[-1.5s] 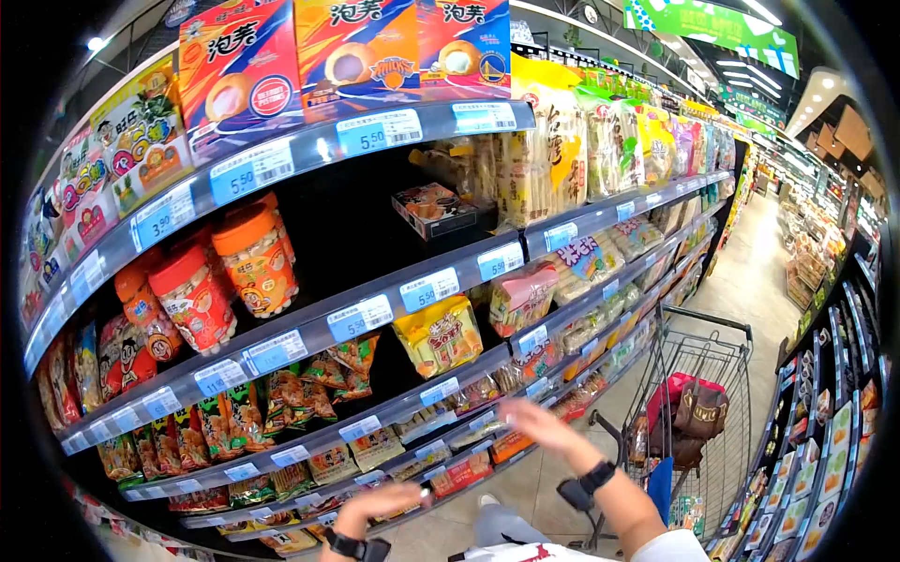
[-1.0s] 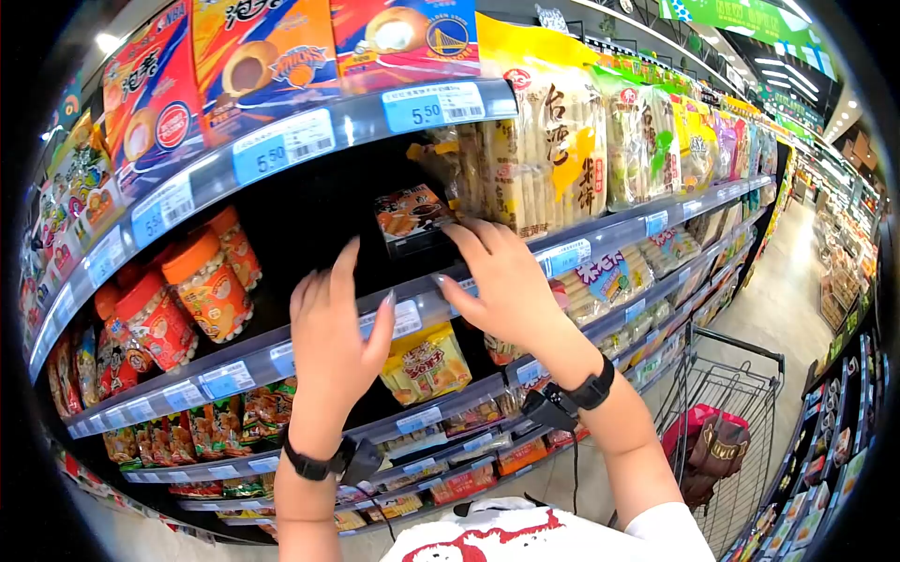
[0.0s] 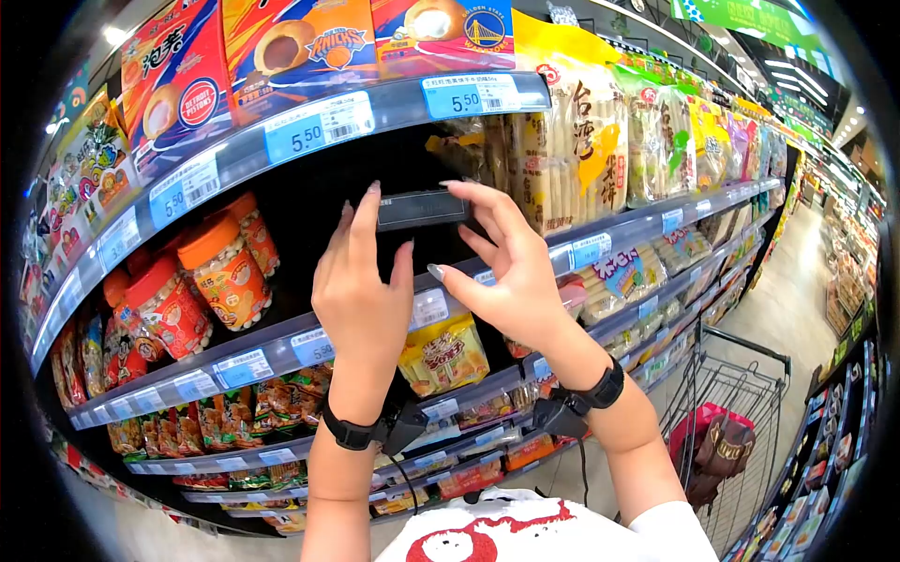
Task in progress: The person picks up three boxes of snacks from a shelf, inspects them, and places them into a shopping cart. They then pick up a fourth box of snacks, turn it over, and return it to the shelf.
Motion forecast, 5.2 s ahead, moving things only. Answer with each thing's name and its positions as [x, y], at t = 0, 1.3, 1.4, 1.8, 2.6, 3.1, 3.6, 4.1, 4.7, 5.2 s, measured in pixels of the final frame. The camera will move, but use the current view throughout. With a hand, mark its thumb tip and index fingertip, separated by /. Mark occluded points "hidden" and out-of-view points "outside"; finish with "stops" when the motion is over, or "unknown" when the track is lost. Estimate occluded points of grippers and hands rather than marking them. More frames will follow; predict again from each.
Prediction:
orange and black snack box: [420, 211] [623, 553] [631, 555] [658, 548] [713, 531] [719, 535] [716, 527] [710, 558] [697, 537] [738, 528]
blue cloth: [661, 537] [661, 537] [664, 524] [644, 534] [707, 554] [712, 547] [694, 561] [698, 560] [725, 530] [725, 486]
left hand: [403, 246]/[378, 194] outside/[628, 551] outside/[636, 551] [661, 559]/[665, 543] [724, 545]/[726, 531] [748, 520]/[749, 513] [749, 499]/[751, 497] [751, 517]/[752, 524] [723, 499]/[725, 507] [752, 501]/[749, 493]
right hand: [445, 271]/[455, 189] [666, 555]/[662, 544] [670, 555]/[671, 551] outside [742, 539]/[744, 537] [762, 536]/[766, 525] [741, 548]/[746, 531] [729, 539]/[742, 525] [739, 538]/[744, 519] [744, 537]/[761, 519]

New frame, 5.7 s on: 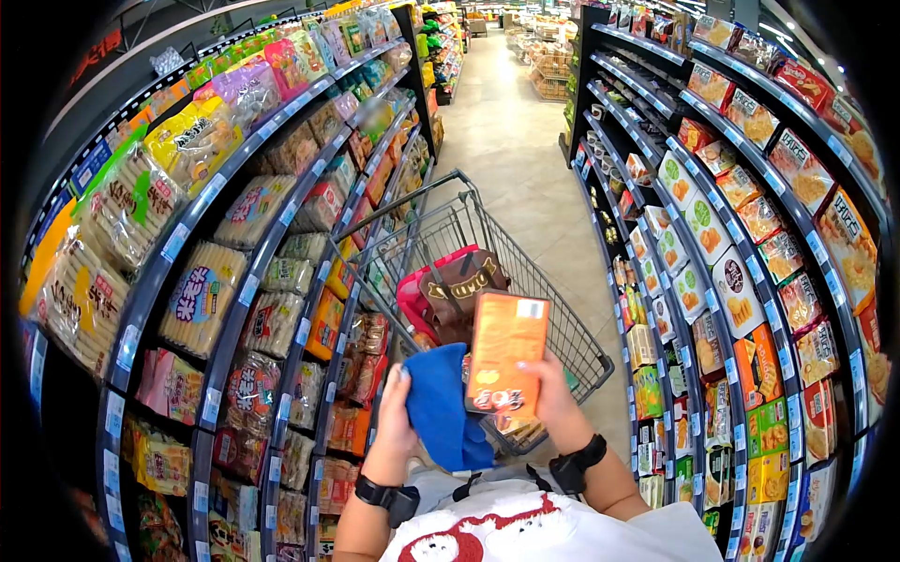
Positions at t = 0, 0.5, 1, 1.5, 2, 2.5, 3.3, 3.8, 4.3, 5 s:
orange and black snack box: [506, 354] [509, 391] [522, 390] [542, 372] [495, 444] [474, 427] [356, 361] [431, 401] [501, 421] [511, 469]
blue cloth: [446, 407] [462, 382] [487, 393] [494, 374] [461, 389] [457, 395] stops
left hand: [410, 373]/[417, 364] [462, 405]/[454, 381] [447, 383]/[452, 352] [458, 361]/[456, 346] [414, 398]/[425, 396] [416, 425]/[435, 411] [351, 364]/[356, 341] [408, 413]/[419, 393] [470, 429]/[480, 414] [484, 487]/[491, 471]
right hand: [519, 367]/[512, 337] [535, 386]/[499, 373] [548, 375]/[506, 365] [564, 375]/[549, 349] [501, 443]/[502, 437] [471, 443]/[482, 420] [361, 380]/[362, 341] [430, 420]/[456, 414] [507, 439]/[523, 428] [528, 482]/[538, 467]

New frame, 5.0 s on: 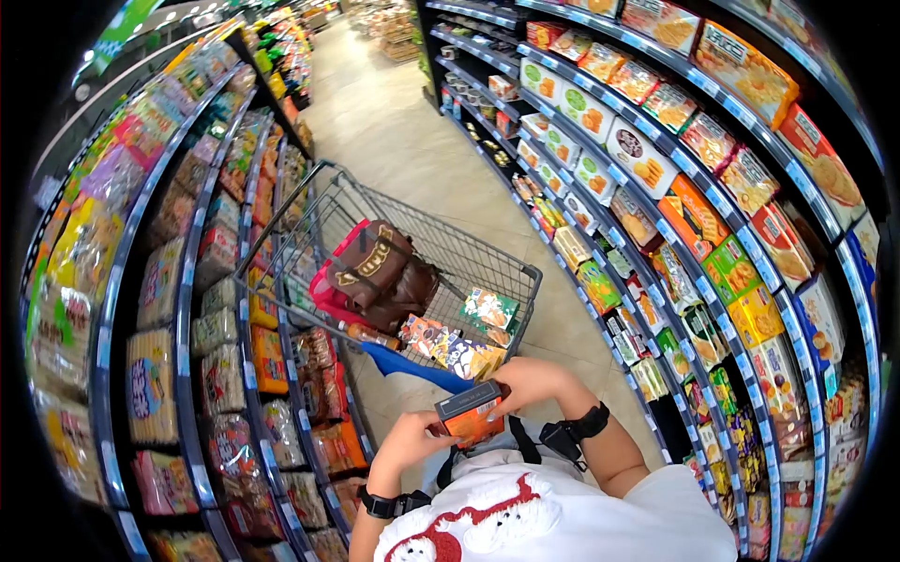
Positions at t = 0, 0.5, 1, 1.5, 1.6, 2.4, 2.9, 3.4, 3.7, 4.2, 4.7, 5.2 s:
orange and black snack box: [471, 412] [502, 490] [561, 526] [635, 456] [634, 457] [522, 509] [487, 358] [460, 307] [444, 285] [431, 285] [419, 293] [427, 317]
left hand: [454, 441]/[454, 423] [500, 504]/[486, 485] [557, 545]/[547, 531] [620, 479]/[610, 462] [624, 480]/[612, 463] [523, 521]/[486, 501] [489, 385]/[468, 371] [463, 328]/[449, 323] [454, 329]/[438, 333] [465, 350]/[449, 347] [410, 350]/[424, 347] [413, 340]/[423, 347]
right hand: [493, 418]/[498, 399] [530, 489]/[513, 468] [583, 518]/[566, 505] [662, 447]/[645, 432] [659, 447]/[641, 432] [557, 502]/[532, 485] [513, 354]/[492, 337] [479, 299]/[465, 291] [462, 286]/[455, 279] [449, 292]/[444, 284] [438, 311]/[428, 300] [442, 326]/[433, 313]

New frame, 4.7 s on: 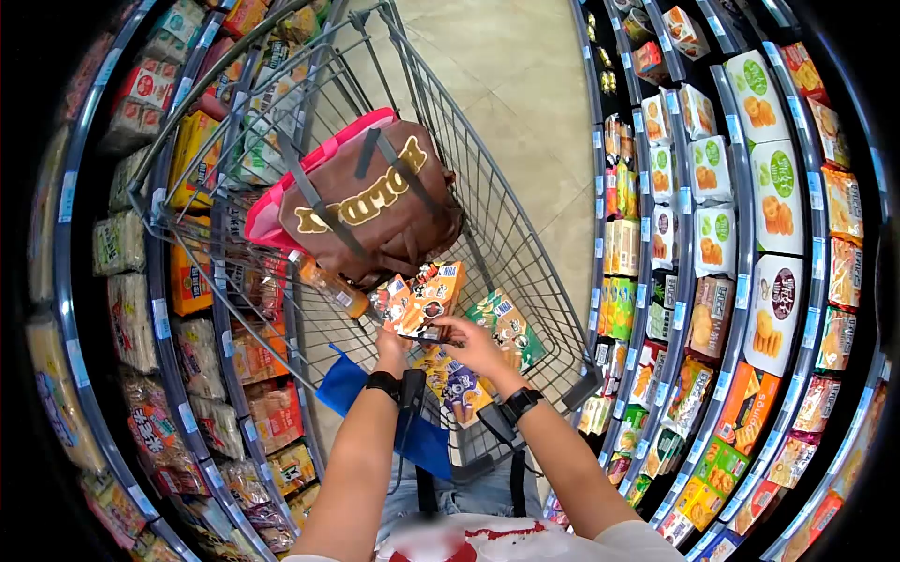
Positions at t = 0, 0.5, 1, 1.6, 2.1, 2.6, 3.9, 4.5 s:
orange and black snack box: [429, 312] [421, 306] [420, 302] [422, 324] [418, 316] [408, 302] [388, 302] [388, 302]
yellow and purple snack box: [440, 368] [440, 368] [440, 368] [440, 368] [440, 368] [440, 368] [473, 510] outside
orange and red snack boxes: [395, 303] [390, 297] [395, 299] [426, 348] [424, 340] [423, 332] hidden hidden
left hand: [379, 320]/[399, 320] [389, 314]/[398, 321] [397, 311]/[407, 317] [405, 321]/[408, 337] [396, 315]/[398, 330] [397, 322]/[394, 316] [442, 533]/[443, 498] outside
right hand: [444, 346]/[437, 320] [438, 342]/[433, 313] [432, 329]/[445, 298] [442, 318]/[446, 313] [443, 314]/[439, 306] [441, 319]/[436, 303] [503, 514]/[484, 491] outside

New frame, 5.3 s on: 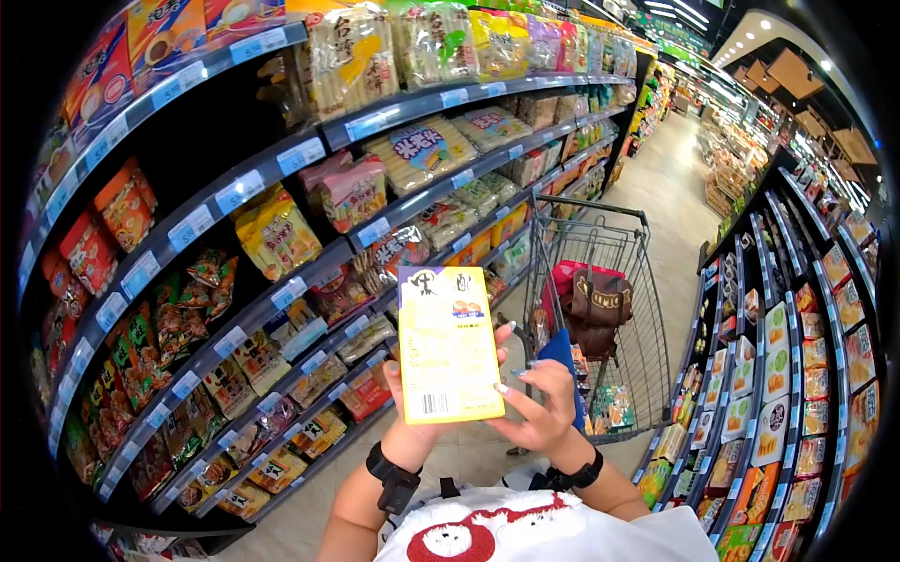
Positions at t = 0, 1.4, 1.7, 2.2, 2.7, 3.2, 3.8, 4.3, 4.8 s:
yellow and purple snack box: [449, 344] [340, 229] [340, 220] [317, 227] [309, 237] [318, 224] [326, 210] [263, 159] [190, 149]
left hand: [383, 358]/[474, 311] [305, 198]/[364, 189] [313, 197]/[369, 190] [285, 206]/[345, 203] [270, 224]/[329, 210] [261, 221]/[333, 216] [294, 253]/[277, 188] [232, 221]/[194, 165] [189, 195]/[144, 160]
right hand: [485, 413]/[501, 390] [373, 264]/[368, 241] [363, 247]/[360, 220] [325, 261]/[315, 239] [305, 281]/[295, 259] [307, 283]/[314, 247] [291, 286]/[300, 237] [238, 171]/[237, 134] [214, 161]/[212, 145]

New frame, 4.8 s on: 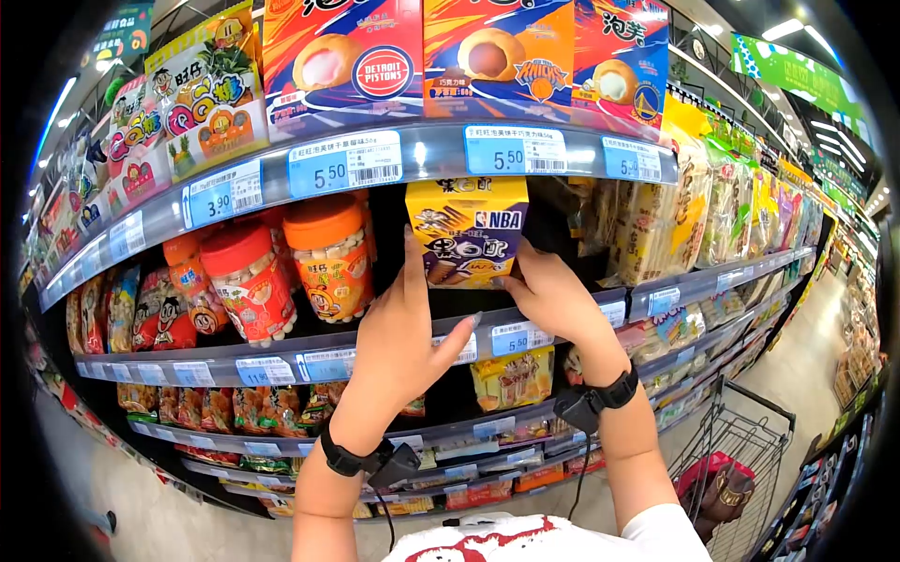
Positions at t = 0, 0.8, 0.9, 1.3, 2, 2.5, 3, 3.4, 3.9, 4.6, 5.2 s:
yellow and purple snack box: [467, 233] [451, 206] [468, 196] [474, 175] [430, 211] [419, 213] [418, 215] [428, 223] [427, 246] [431, 261] hidden
left hand: [465, 320]/[409, 231] [450, 270]/[420, 231] [448, 270]/[433, 245] [454, 278]/[410, 223] [445, 282]/[402, 222] [439, 280]/[399, 230] [435, 281]/[404, 246] [432, 276]/[409, 245] [433, 279]/[419, 256] [449, 505]/[454, 495] [446, 550]/[440, 550]
right hand: [504, 277]/[505, 249] [453, 245]/[448, 235] [468, 248]/[449, 231] [467, 233]/[483, 202] [450, 247]/[455, 219] [450, 247]/[454, 216] [447, 247]/[452, 221] [451, 232]/[463, 231] [451, 243]/[454, 240] [483, 497]/[488, 479] outside

